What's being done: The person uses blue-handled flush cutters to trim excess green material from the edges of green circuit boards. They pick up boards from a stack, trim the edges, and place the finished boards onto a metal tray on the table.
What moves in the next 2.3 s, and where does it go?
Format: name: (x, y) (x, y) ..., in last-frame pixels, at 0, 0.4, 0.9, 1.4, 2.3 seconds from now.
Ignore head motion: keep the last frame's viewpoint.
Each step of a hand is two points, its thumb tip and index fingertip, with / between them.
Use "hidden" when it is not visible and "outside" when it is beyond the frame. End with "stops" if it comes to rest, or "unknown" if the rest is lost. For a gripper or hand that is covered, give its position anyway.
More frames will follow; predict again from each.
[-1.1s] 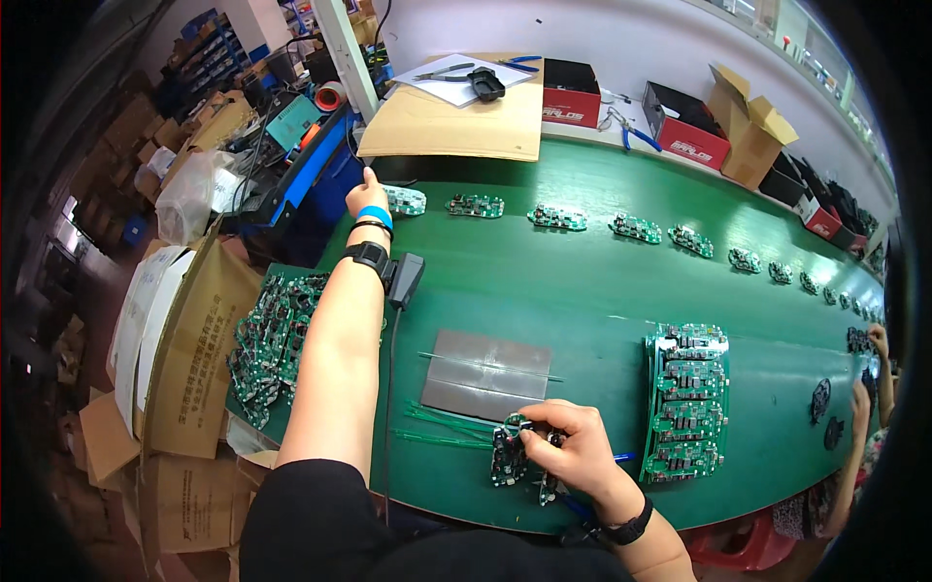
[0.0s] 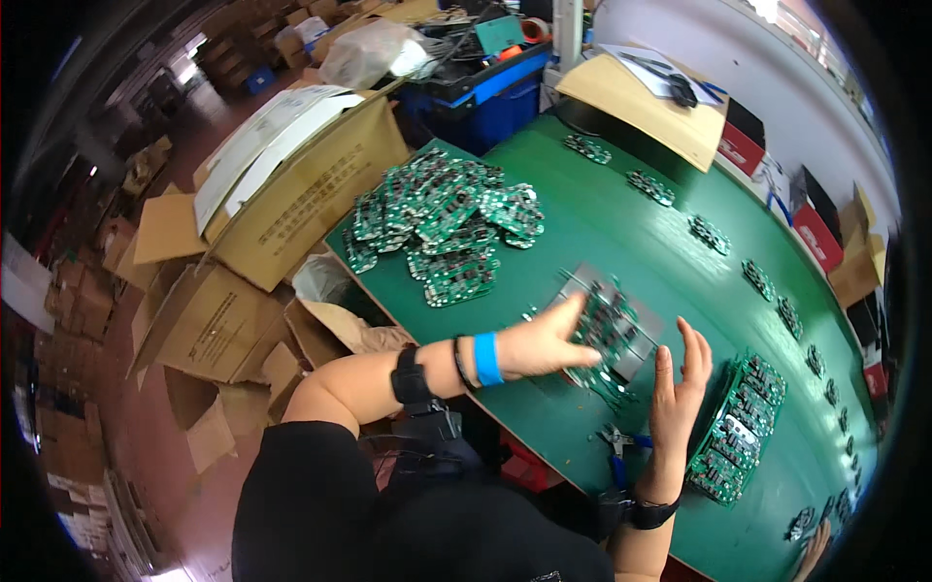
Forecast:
bunch of green circuit boards: (604, 329) (384, 250) (396, 182) (407, 180) (429, 185)
thin green board edge strip: (613, 308) (613, 307) (582, 342) (562, 348) (565, 349)
left hand: (600, 361)/(610, 291) (391, 260)/(376, 230) (403, 192)/(385, 164) (404, 182)/(400, 168) (454, 211)/(442, 174)
right hand: (661, 353)/(683, 323) (653, 358)/(658, 337) (643, 367)/(640, 360) (629, 365)/(629, 356) (626, 364)/(629, 357)

